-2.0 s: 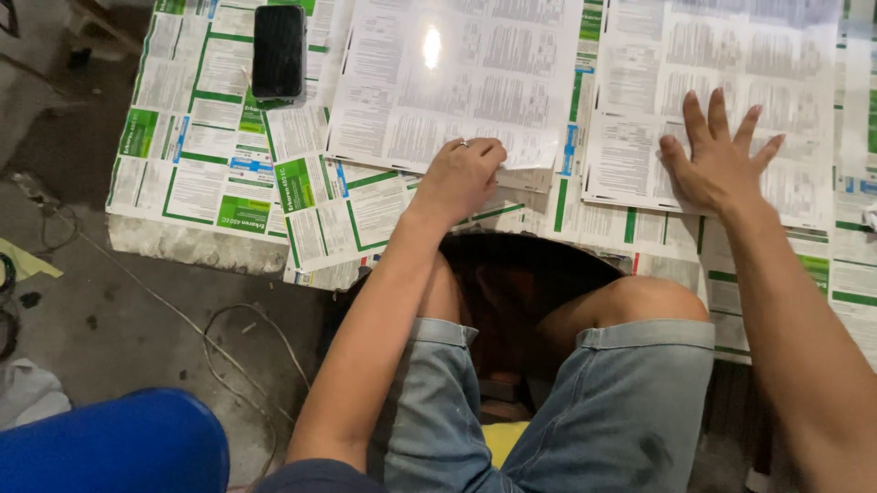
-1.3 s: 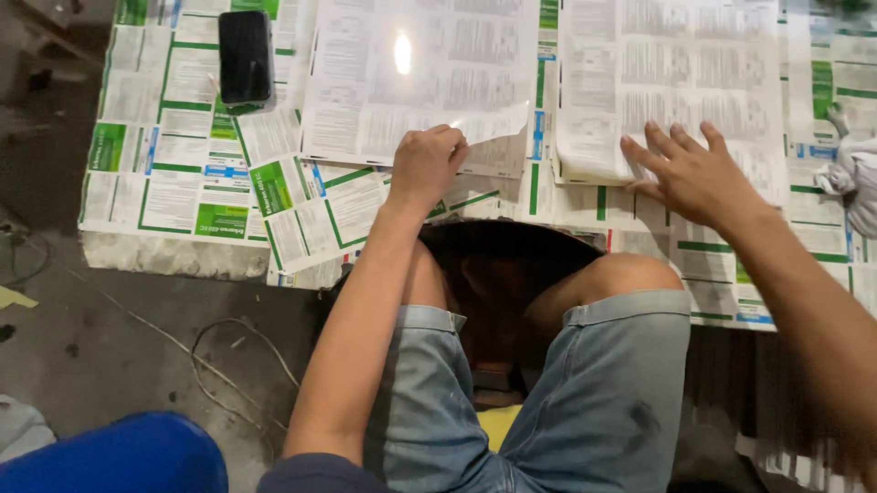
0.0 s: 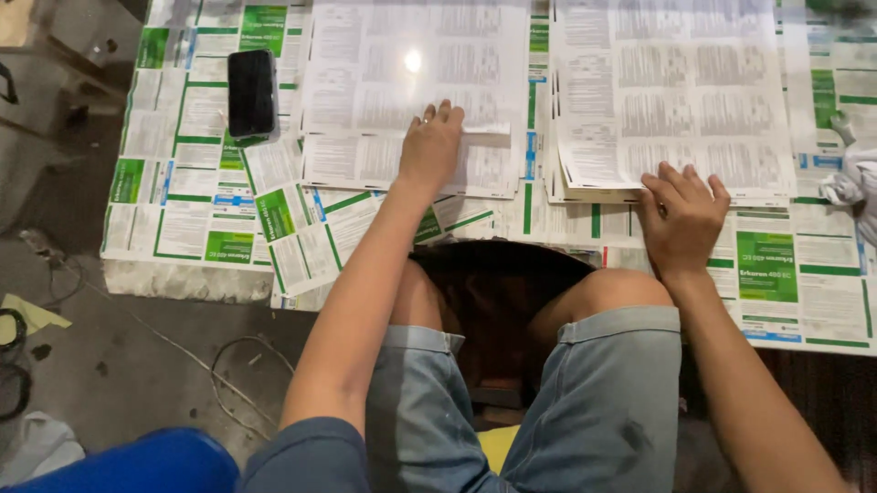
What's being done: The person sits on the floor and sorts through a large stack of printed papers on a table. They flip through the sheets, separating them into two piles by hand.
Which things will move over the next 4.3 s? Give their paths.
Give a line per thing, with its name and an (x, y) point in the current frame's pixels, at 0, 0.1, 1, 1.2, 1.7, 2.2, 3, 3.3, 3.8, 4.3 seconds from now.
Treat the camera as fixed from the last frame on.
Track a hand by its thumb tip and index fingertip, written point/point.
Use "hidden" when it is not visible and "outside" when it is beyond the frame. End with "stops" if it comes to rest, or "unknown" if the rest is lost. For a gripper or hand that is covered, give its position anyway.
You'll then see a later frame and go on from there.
printed paper sheet: (669, 79) (671, 80) (671, 51) (667, 48) hidden hidden hidden hidden hidden hidden
printed paper sheet: hidden hidden (425, 95) (421, 87) (420, 88) (410, 77) (426, 63) (430, 41) (434, 9) hidden
printed paper sheet: hidden hidden hidden hidden (667, 110) (685, 51) (680, 93) (670, 93) (675, 93) (679, 67)
printed paper sheet: hidden hidden hidden hidden hidden hidden hidden hidden (424, 112) (426, 89)
left hand: (451, 132)/(453, 118) (457, 120)/(457, 104) (465, 194)/(467, 164) (459, 175)/(460, 175) (462, 171)/(468, 158) (457, 140)/(461, 128) (467, 150)/(472, 140) (467, 126)/(472, 116) (488, 162)/(486, 115) (471, 193)/(472, 169)
right hand: (644, 192)/(648, 183) (639, 194)/(649, 181) (626, 172)/(646, 120) (622, 151)/(642, 100) (615, 224)/(634, 134) (725, 139)/(704, 136) (654, 197)/(654, 170) (654, 196)/(663, 165) (658, 194)/(665, 162) (627, 168)/(661, 116)

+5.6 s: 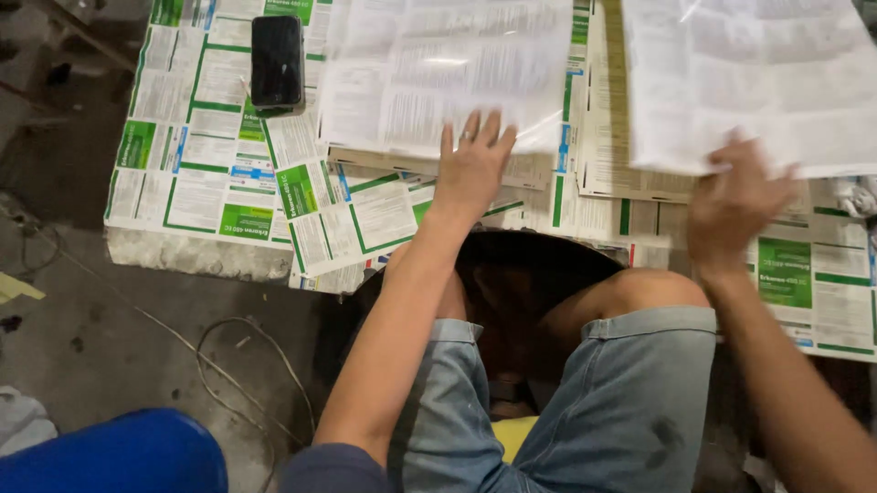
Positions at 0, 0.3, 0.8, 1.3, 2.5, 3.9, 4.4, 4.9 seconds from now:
printed paper sheet: (449, 62) (461, 65) (474, 44) (477, 7) hidden hidden hidden hidden
printed paper sheet: (747, 75) (717, 101) (716, 111) (719, 107) (705, 41) hidden hidden hidden
printed paper sheet: hidden hidden hidden hidden (456, 70) (462, 67) (469, 54) (455, 43)
left hand: (503, 153)/(512, 124) (501, 165)/(512, 141) (499, 153)/(510, 127) (505, 108)/(513, 80) (497, 166)/(510, 159) (508, 150)/(517, 140) (506, 139)/(521, 117) (503, 113)/(501, 68)
right hand: (739, 163)/(724, 160) (673, 191)/(671, 180) (661, 201)/(664, 189) (666, 203)/(669, 185) (655, 138)/(667, 110) (690, 183)/(687, 173) (687, 191)/(689, 183) (679, 189)/(677, 176)

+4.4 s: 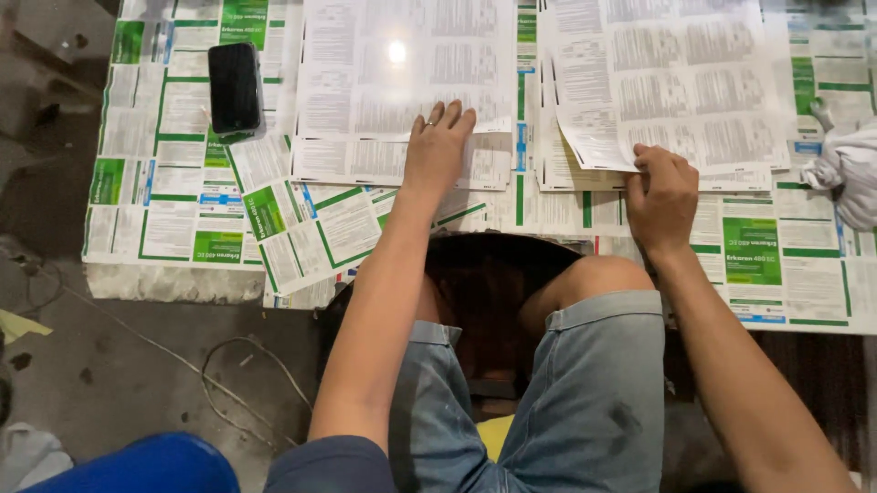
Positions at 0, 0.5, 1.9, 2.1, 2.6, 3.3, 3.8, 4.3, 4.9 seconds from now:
printed paper sheet: (660, 75) (662, 69) (643, 27) (643, 29) hidden hidden hidden hidden hidden
printed paper sheet: hidden hidden (398, 82) (399, 83) (390, 74) (402, 64) (408, 66) (417, 49) (414, 4)
printed paper sheet: hidden hidden hidden hidden (637, 72) (651, 47) (686, 56) (693, 62) (672, 50)
left hand: (457, 136)/(470, 113) (453, 111)/(445, 65) (467, 186)/(468, 134) (460, 158)/(456, 160) (457, 167)/(464, 152) (463, 151)/(468, 138) (448, 187)/(465, 169) (448, 180)/(462, 155) (462, 121)/(478, 97)
right hand: (639, 172)/(639, 164) (632, 171)/(629, 158) (572, 131)/(598, 79) (570, 123)/(596, 69) (581, 192)/(592, 124) (637, 157)/(634, 139) (632, 160)/(628, 157) (619, 183)/(621, 159) (634, 183)/(632, 159)

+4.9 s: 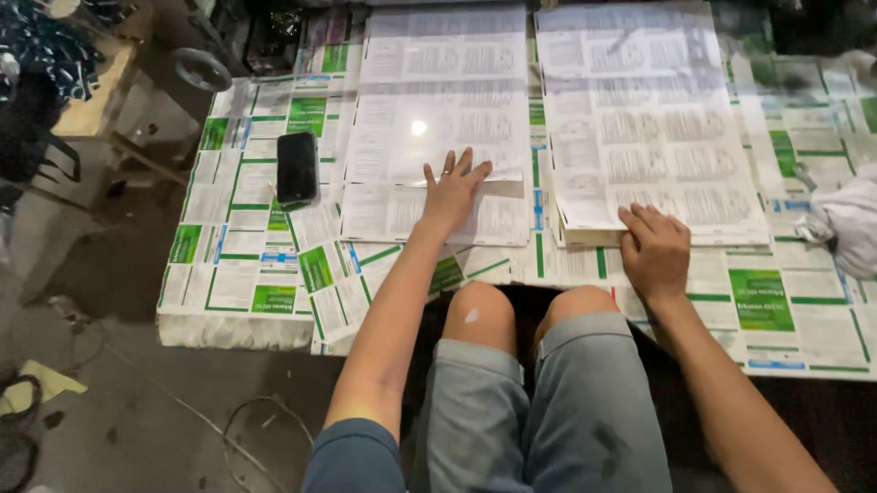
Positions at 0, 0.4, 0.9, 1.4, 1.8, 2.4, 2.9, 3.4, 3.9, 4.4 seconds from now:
printed paper sheet: (438, 96) (441, 76) hidden hidden hidden hidden hidden hidden hidden hidden
printed paper sheet: (644, 126) (647, 124) (643, 112) (634, 80) hidden hidden hidden hidden hidden hidden
printed paper sheet: hidden hidden (435, 140) (436, 137) (439, 144) (436, 126) (437, 145) (440, 118) (439, 89) hidden
printed paper sheet: hidden hidden hidden hidden (649, 145) (671, 111) (644, 145) (645, 144) (647, 136) (640, 124)
left hand: (476, 183)/(489, 164) (479, 186)/(481, 157) (482, 231)/(470, 206) (471, 225)/(469, 212) (466, 226)/(468, 209) (449, 204)/(457, 178) (457, 232)/(462, 204) (464, 199)/(467, 175) (469, 186)/(466, 156) (469, 234)/(461, 208)
right hand: (627, 232)/(622, 211) (635, 228)/(628, 206) (616, 218)/(625, 188) (602, 188)/(620, 153) (607, 262)/(612, 184) (672, 167)/(673, 166) (619, 230)/(615, 210) (618, 230)/(614, 209) (622, 224)/(616, 201) (610, 224)/(619, 198)

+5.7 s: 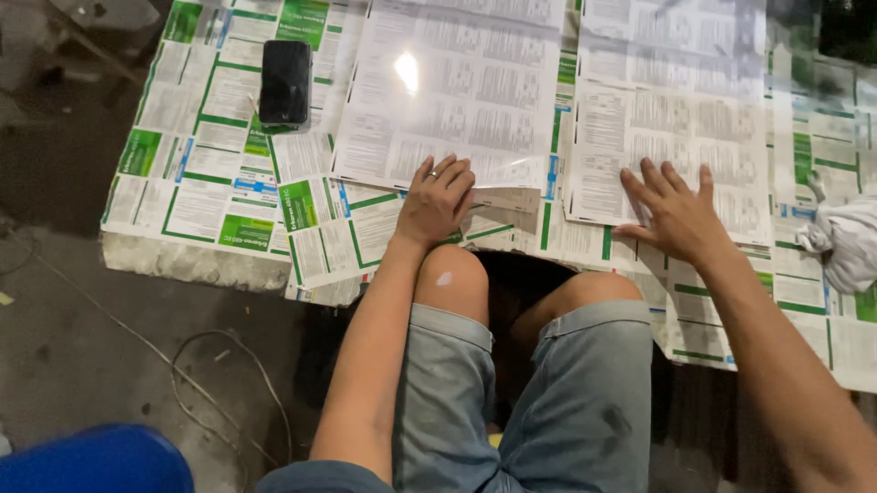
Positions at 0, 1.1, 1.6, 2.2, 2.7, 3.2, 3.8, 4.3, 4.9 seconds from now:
printed paper sheet: (452, 99) (477, 78) (480, 83) (479, 44) (492, 5) hidden hidden hidden hidden
printed paper sheet: (671, 137) (703, 133) (670, 150) (672, 145) (673, 140) (666, 130) (665, 119) hidden hidden
printed paper sheet: hidden hidden hidden hidden (457, 128) (456, 106) (457, 107) (456, 101) (462, 99)
left hand: (471, 193)/(470, 178) (468, 163)/(478, 139) (456, 184)/(471, 161) (462, 143)/(471, 115) (477, 224)/(473, 184) (468, 205)/(468, 189) (461, 204)/(467, 182) (457, 193)/(464, 178) (460, 192)/(468, 177)
right hand: (615, 234)/(625, 172) (684, 180)/(676, 185) (632, 226)/(633, 213) (637, 225)/(639, 208) (634, 219)/(635, 206) (611, 216)/(630, 174) (603, 178)/(629, 130) (609, 227)/(605, 184) (616, 233)/(613, 175)

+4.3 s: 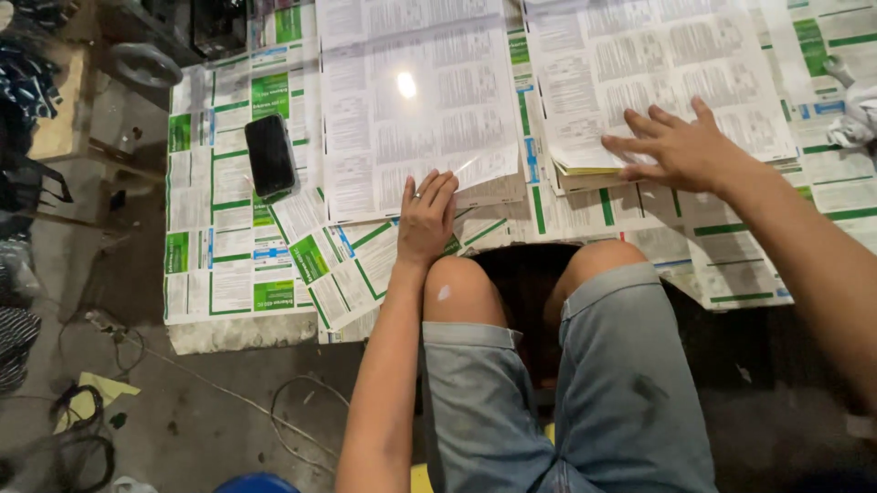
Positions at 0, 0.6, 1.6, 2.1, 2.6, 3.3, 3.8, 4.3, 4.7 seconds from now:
printed paper sheet: (418, 112) (422, 109) (430, 87) (422, 58) (417, 28) hidden hidden hidden hidden
printed paper sheet: (655, 79) (657, 81) (665, 79) (648, 76) (658, 72) (642, 28) hidden hidden hidden
printed paper sheet: hidden hidden hidden hidden (428, 136) (419, 121) (415, 125) (399, 120) (412, 113)
printed paper sheet: hidden hidden hidden hidden hidden hidden (659, 81) (645, 2) (655, 63)
left hand: (451, 195)/(452, 179) (454, 193)/(456, 177) (452, 177)/(457, 156) (441, 145)/(443, 115) (475, 213)/(461, 179) (464, 204)/(465, 183) (461, 201)/(459, 183) (438, 198)/(440, 171) (445, 201)/(447, 174)
right hand: (621, 180)/(605, 136) (631, 184)/(611, 125) (624, 175)/(622, 160) (633, 176)/(628, 151) (622, 170)/(628, 138) (604, 130)/(619, 81) (643, 188)/(620, 136) (705, 96)/(695, 99) (658, 166)/(647, 148)

